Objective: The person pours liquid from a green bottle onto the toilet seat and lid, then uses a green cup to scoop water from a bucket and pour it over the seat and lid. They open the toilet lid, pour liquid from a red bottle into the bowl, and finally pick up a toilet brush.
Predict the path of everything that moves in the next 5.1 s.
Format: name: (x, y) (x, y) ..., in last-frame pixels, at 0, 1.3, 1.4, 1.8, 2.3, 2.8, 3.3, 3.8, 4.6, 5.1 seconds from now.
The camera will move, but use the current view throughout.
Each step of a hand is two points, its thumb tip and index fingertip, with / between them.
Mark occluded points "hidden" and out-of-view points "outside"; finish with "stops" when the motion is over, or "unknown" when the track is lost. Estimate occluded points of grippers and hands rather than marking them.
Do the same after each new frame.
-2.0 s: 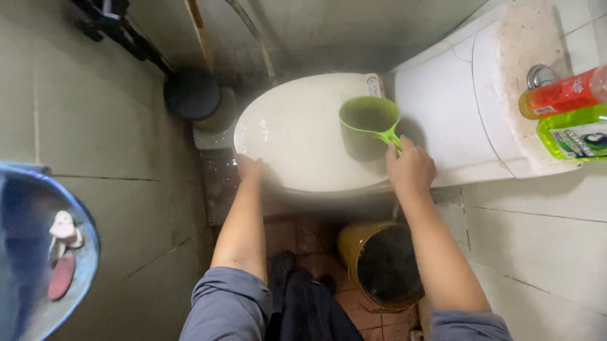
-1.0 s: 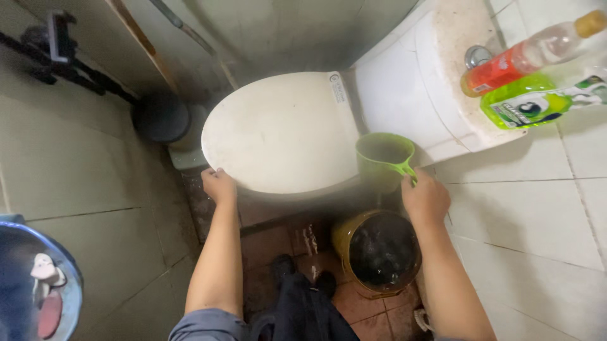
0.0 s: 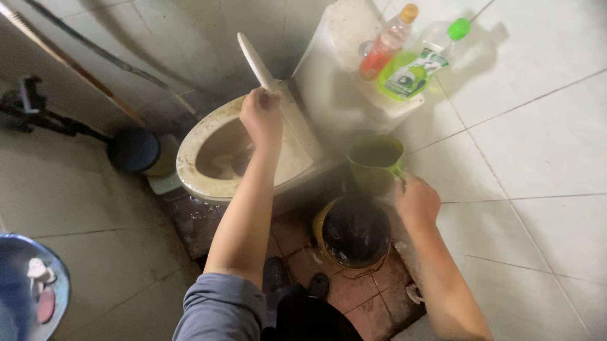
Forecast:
green plastic dipper cup: (376, 162) (390, 157) (393, 157) (404, 167) (403, 170) (400, 160) (401, 152) (392, 177) (371, 228) (369, 225)
white toilet lid: (273, 90) (313, 66) (315, 64) (321, 61) (315, 61) (314, 68) (320, 70) (319, 67) (331, 130) (331, 130)
left hand: (277, 94)/(265, 91) (365, 57)/(353, 57) (365, 56)/(354, 56) (369, 60)/(360, 60) (378, 51)/(366, 12) (388, 53)/(382, 16) (395, 53)/(387, 28) (374, 92)/(354, 47) (308, 233)/(294, 224) (320, 242)/(309, 232)
right hand: (399, 180)/(404, 171) (406, 188)/(418, 178) (405, 192)/(420, 181) (425, 196)/(430, 191) (427, 190)/(429, 192) (422, 184)/(424, 181) (422, 179)/(423, 173) (417, 196)/(419, 198) (385, 237)/(384, 235) (372, 243)/(372, 244)

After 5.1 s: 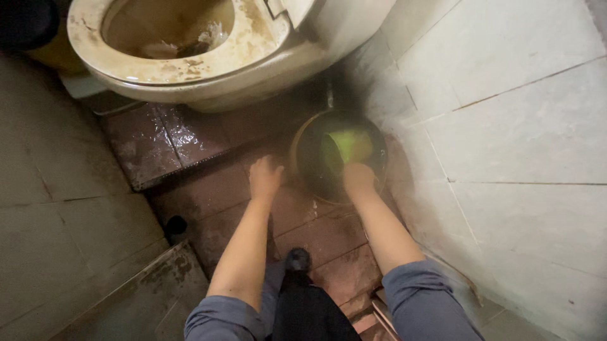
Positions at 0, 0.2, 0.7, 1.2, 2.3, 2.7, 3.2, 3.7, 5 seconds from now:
green plastic dipper cup: (347, 148) (342, 148) (297, 104) (252, 63) (147, 63) (210, 93) (285, 123) (333, 135) (328, 150)
left hand: (282, 167)/(268, 155) (282, 163)/(273, 150) (267, 119)/(266, 117) (222, 80)/(218, 80) (120, 56)/(115, 58) (184, 72)/(183, 79) (270, 112)/(263, 114) (287, 132)/(287, 126) outside
right hand: (349, 171)/(350, 172) (357, 161)/(360, 164) (324, 111)/(330, 117) (272, 65)/(285, 68) (173, 43)/(175, 40) (224, 60)/(234, 60) (311, 111)/(322, 116) (354, 141)/(359, 126) outside

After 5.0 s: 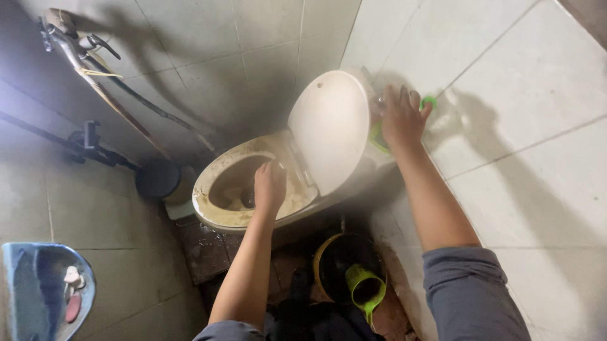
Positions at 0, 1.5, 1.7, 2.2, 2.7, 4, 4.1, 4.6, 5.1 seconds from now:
red-labelled bottle with yellow cap: (379, 106) (278, 179) (283, 190) (303, 190) (280, 197) (279, 183) (283, 182) (269, 178) (276, 163)
left hand: (282, 171)/(278, 159) (275, 183)/(271, 176) (280, 189)/(277, 190) (300, 203)/(298, 188) (280, 205)/(275, 196) (275, 194)/(276, 191) (277, 188)/(277, 187) (267, 186)/(264, 178) (272, 170)/(269, 163)
right hand: (382, 112)/(389, 81) (273, 199)/(274, 176) (280, 202)/(286, 183) (294, 193)/(296, 196) (272, 198)/(278, 202) (268, 185)/(272, 183) (274, 185)/(278, 182) (263, 181)/(268, 181) (266, 166)/(273, 159)

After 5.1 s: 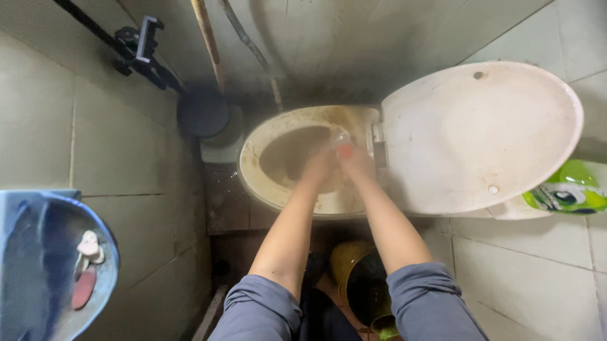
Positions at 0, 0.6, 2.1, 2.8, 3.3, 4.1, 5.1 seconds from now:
red-labelled bottle with yellow cap: (344, 149) (302, 173) (341, 253) (382, 248) (383, 210) (403, 214) (507, 193)
left hand: (339, 157)/(337, 146) (294, 176)/(288, 166) (332, 256)/(332, 251) (375, 254)/(379, 243) (375, 226)/(378, 208) (398, 229)/(406, 211) (477, 205)/(495, 181)
right hand: (337, 151)/(346, 144) (292, 175)/(292, 167) (336, 257)/(338, 259) (382, 241)/(379, 251) (383, 207)/(392, 200) (398, 211)/(397, 210) (505, 199)/(510, 203)

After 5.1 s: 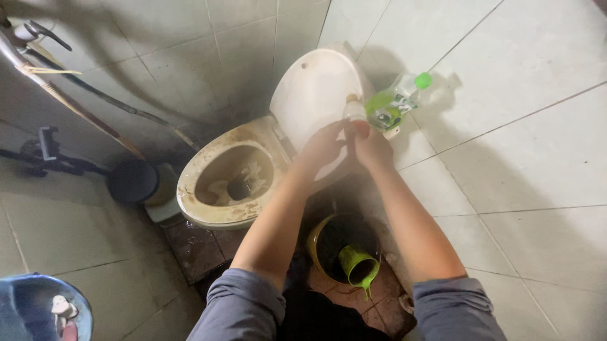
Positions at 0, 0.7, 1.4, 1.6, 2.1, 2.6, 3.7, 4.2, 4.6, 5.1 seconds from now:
red-labelled bottle with yellow cap: (356, 123) (345, 92) (328, 109) (329, 122) (329, 138) (342, 156) (352, 192) (333, 187) (306, 159) (281, 181)
left hand: (345, 142)/(346, 119) (336, 112)/(334, 84) (323, 128)/(317, 103) (321, 138)/(317, 116) (321, 159)/(317, 137) (341, 171)/(334, 150) (351, 217)/(356, 202) (336, 215)/(329, 197) (298, 176)/(297, 161) (278, 190)/(275, 182)
right hand: (351, 128)/(365, 128) (341, 96)/(348, 94) (321, 112)/(331, 86) (324, 119)/(333, 99) (322, 137)/(334, 118) (336, 156)/(345, 158) (349, 190)/(350, 198) (332, 189)/(335, 185) (306, 167)/(317, 161) (279, 192)/(283, 189)

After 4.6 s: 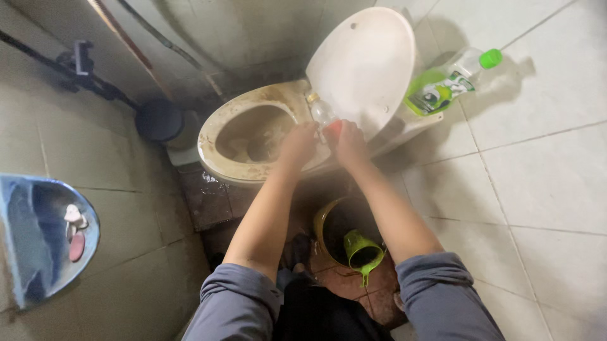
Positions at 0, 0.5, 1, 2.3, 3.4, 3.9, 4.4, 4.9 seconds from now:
red-labelled bottle with yellow cap: (326, 123) (297, 140) (270, 171) (266, 155) (303, 164) (320, 175) (317, 196) (282, 200)
left hand: (315, 139)/(317, 123) (292, 150)/(290, 141) (278, 178)/(273, 168) (258, 156)/(255, 149) (299, 171)/(298, 164) (317, 195)/(314, 188) (316, 208)/(314, 205) (273, 203)/(269, 201)
right hand: (325, 130)/(338, 127) (293, 151)/(297, 149) (263, 176)/(271, 175) (258, 156)/(267, 158) (293, 160)/(300, 158) (313, 172)/(317, 173) (308, 192)/(317, 198) (275, 206)/(277, 203)

